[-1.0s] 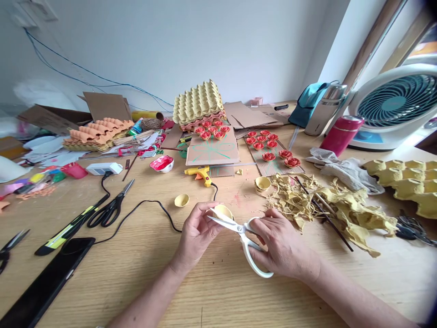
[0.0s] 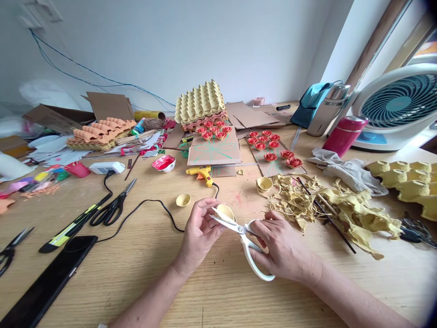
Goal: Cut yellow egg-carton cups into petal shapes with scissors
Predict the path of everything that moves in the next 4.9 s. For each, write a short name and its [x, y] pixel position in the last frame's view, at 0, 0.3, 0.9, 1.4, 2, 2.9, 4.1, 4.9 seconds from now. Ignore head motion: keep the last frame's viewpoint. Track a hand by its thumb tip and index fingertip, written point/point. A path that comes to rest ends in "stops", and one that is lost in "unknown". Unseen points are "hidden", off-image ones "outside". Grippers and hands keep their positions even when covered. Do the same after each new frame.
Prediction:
white-handled scissors: [244, 233] [245, 231] [252, 220] [253, 215] [251, 217] [249, 219] [254, 206] [255, 209]
yellow egg-carton cup: [225, 214] [220, 214] [217, 210] [223, 214] [224, 215] [224, 217] [241, 222] [240, 225]
yellow egg-carton cup: [183, 200] [183, 200] [183, 200] [183, 200] [182, 199] [224, 213] [216, 215] [218, 235]
left hand: [227, 224]/[215, 204] [224, 222]/[210, 203] [221, 218]/[215, 199] [220, 222]/[223, 208] [186, 201]/[181, 191] [227, 222]/[228, 206] [221, 214]/[221, 206] [234, 231]/[236, 238]
right hand: [247, 244]/[257, 246] [249, 240]/[258, 246] [252, 229]/[262, 234] [251, 224]/[259, 232] [251, 226]/[258, 235] [249, 227]/[256, 234] [246, 226]/[245, 217] [241, 241]/[246, 221]

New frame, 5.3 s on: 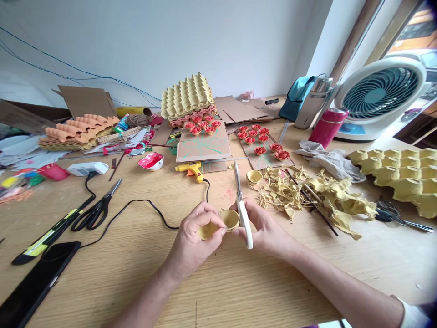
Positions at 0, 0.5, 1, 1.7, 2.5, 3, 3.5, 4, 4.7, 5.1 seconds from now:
white-handled scissors: [241, 204] [245, 200] [247, 200] [241, 205] [242, 207] [242, 205] [242, 206] [244, 207] [257, 193] [247, 199]
yellow egg-carton cup: [230, 220] [232, 217] [232, 215] [231, 222] [224, 227] [230, 225] [230, 226] [224, 224] [238, 207] [232, 216]
yellow egg-carton cup: [208, 231] [211, 234] [197, 219] [221, 218] [223, 224] [229, 223] [229, 225] [225, 221] [239, 204] [230, 215]
yellow egg-carton cup: hidden hidden [212, 204] hidden hidden hidden hidden hidden [214, 210] [225, 214]
left hand: [221, 226]/[225, 233] [224, 227]/[229, 231] [207, 213]/[210, 217] [228, 229]/[229, 201] [227, 230]/[232, 216] [223, 230]/[240, 212] [223, 230]/[242, 215] [229, 235]/[233, 205] [214, 215]/[219, 200] [228, 224]/[229, 204]
right hand: [229, 233]/[234, 217] [232, 229]/[237, 214] [234, 230]/[236, 209] [230, 237]/[228, 214] [232, 235]/[226, 213] [231, 235]/[232, 218] [232, 238]/[231, 218] [236, 228]/[229, 217] [246, 210]/[245, 205] [233, 227]/[237, 214]

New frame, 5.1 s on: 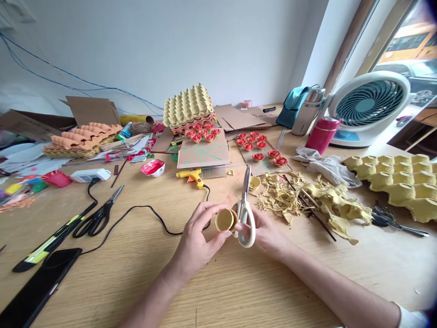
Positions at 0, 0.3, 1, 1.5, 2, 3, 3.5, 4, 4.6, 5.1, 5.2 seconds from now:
white-handled scissors: [245, 205] [245, 207] [243, 209] [247, 202] [246, 203] [253, 203] [252, 205] [241, 223] [237, 225] [243, 213] [244, 208]
yellow egg-carton cup: [231, 221] [228, 223] [224, 222] [222, 225] [223, 224] [219, 226] [218, 227] [215, 221] [211, 221] [215, 222] [219, 224]
yellow egg-carton cup: [229, 220] [227, 222] [224, 220] [223, 224] [224, 223] [220, 224] [219, 224] [215, 218] [212, 218] [216, 219] [220, 222]
yellow egg-carton cup: [224, 220] [225, 220] [224, 220] [225, 223] [225, 222] [220, 220] [220, 220] [216, 216] [213, 215] [217, 216] [221, 219]
left hand: [227, 230]/[228, 210] [229, 232]/[227, 211] [226, 231]/[226, 209] [226, 233]/[225, 214] [229, 234]/[225, 212] [213, 214]/[226, 214] [211, 216]/[227, 218] [209, 219]/[219, 215] [210, 222]/[219, 213] [211, 218]/[222, 213] [213, 221]/[225, 215]
right hand: [232, 232]/[236, 220] [233, 229]/[236, 222] [232, 229]/[231, 224] [234, 223]/[238, 213] [235, 222]/[237, 213] [239, 224]/[241, 213] [239, 226]/[241, 215] [238, 238]/[244, 231] [241, 235]/[243, 227] [240, 221]/[246, 222] [237, 223]/[240, 221]

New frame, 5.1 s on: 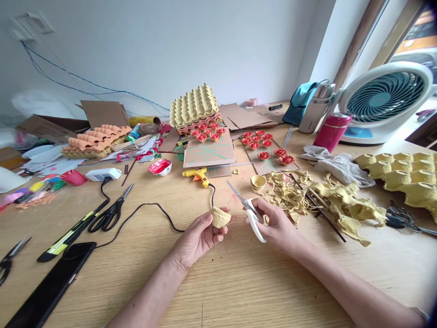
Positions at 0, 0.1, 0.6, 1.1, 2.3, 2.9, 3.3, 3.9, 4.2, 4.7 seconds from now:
white-handled scissors: [249, 210] [250, 206] [250, 205] [252, 200] [240, 223] stops
yellow egg-carton cup: [221, 219] [224, 221] [226, 222] [227, 223] [218, 213] [219, 213] [218, 212] [221, 212] [219, 211] [218, 210]
yellow egg-carton cup: [221, 216] [226, 219] [228, 221] [235, 219] [244, 208] stops
yellow egg-carton cup: [222, 213] [226, 216] [231, 221] [238, 218] hidden hidden hidden hidden hidden hidden
left hand: [216, 215]/[227, 211] [218, 218]/[230, 212] [231, 232]/[228, 212] [231, 231]/[229, 214] [215, 217]/[223, 208] [213, 218]/[221, 206] [214, 219]/[219, 204] [221, 223]/[219, 205] [221, 222]/[218, 204] [221, 222]/[214, 204]
right hand: [245, 219]/[251, 220] [243, 221]/[245, 219] [238, 223]/[245, 216] [241, 217]/[248, 210] [244, 233]/[248, 226] [244, 237]/[255, 235] [245, 239]/[258, 239] [245, 236]/[253, 231] [244, 237]/[256, 237] [247, 234]/[254, 235]

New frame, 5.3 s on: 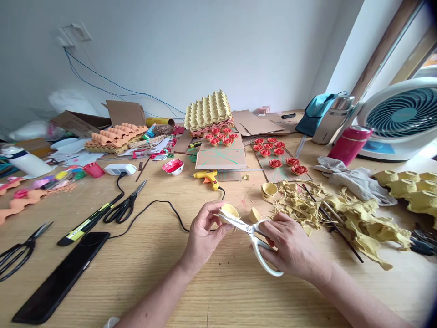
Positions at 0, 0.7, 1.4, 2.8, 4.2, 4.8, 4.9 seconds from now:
white-handled scissors: [252, 232] [266, 218] [267, 217] [256, 230] [261, 208] [259, 210] [265, 206]
yellow egg-carton cup: [229, 214] [223, 208] [226, 210] [211, 204] [239, 229] stops
yellow egg-carton cup: [255, 215] [255, 215] [255, 215] [241, 225] [245, 230] [244, 229] [241, 226]
left hand: [232, 225]/[225, 207] [228, 217]/[222, 199] [228, 220]/[224, 200] [244, 232]/[242, 218] [244, 239]/[247, 219] [248, 241]/[247, 221] [246, 236]/[243, 217]
right hand: [258, 242]/[266, 246] [261, 223]/[276, 233] [263, 223]/[269, 231] [258, 233]/[258, 233] [258, 225]/[262, 224] [257, 227]/[264, 226] [257, 223]/[262, 223]

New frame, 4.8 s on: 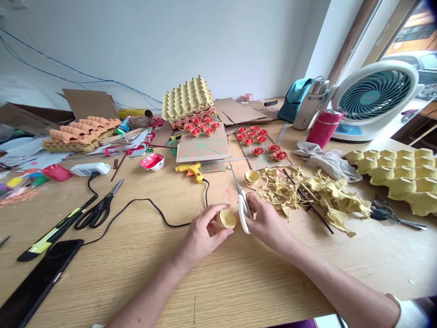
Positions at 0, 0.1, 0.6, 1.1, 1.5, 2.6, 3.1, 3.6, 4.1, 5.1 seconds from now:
white-handled scissors: [241, 199] [246, 194] [249, 197] [248, 197] [248, 197] [238, 206] [245, 203] [258, 187] [250, 197] [241, 208]
yellow egg-carton cup: [223, 220] [223, 218] [220, 217] [218, 212] [215, 215] [216, 215] [216, 215] [209, 205] [207, 204] [201, 207]
yellow egg-carton cup: [227, 219] [224, 216] [221, 216] [220, 212] [219, 215] [220, 214] [221, 214] [234, 204] [237, 202] [234, 206]
yellow egg-carton cup: [228, 218] [225, 214] [221, 214] [222, 211] [221, 214] [222, 214] [224, 212] hidden hidden hidden
left hand: [231, 229]/[230, 210] [229, 225]/[226, 207] [226, 225]/[222, 207] [224, 221]/[221, 201] [221, 224]/[219, 205] [221, 224]/[219, 204] [221, 223]/[219, 206] [211, 207]/[210, 199] [201, 207]/[207, 192] [199, 207]/[202, 201]
right hand: [240, 215]/[246, 213] [239, 211]/[243, 211] [235, 216]/[239, 209] [235, 214]/[238, 210] [235, 213]/[238, 208] [227, 225]/[231, 219] [231, 218]/[239, 214] [242, 201]/[247, 195] [245, 205]/[250, 205] [241, 217]/[246, 214]

